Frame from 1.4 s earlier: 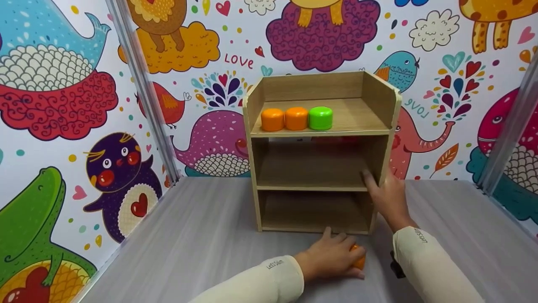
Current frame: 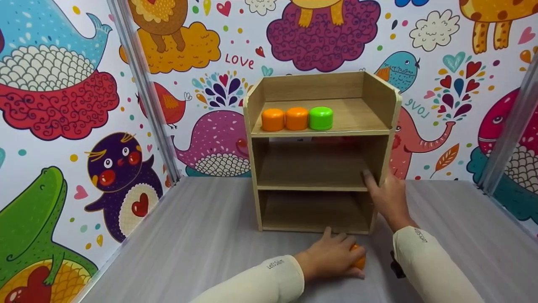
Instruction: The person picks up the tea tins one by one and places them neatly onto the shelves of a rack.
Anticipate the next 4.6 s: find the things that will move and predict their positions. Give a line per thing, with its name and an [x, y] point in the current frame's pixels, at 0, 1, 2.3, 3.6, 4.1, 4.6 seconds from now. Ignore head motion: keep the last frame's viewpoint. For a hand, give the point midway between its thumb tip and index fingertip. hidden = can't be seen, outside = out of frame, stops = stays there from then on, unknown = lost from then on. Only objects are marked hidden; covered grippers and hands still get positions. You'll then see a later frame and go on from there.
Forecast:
orange tea tin: [356, 257] [350, 254] [357, 215] [364, 153] [363, 136] [357, 120]
left hand: [363, 270] [358, 265] [363, 225] [372, 163] [372, 144] [368, 127]

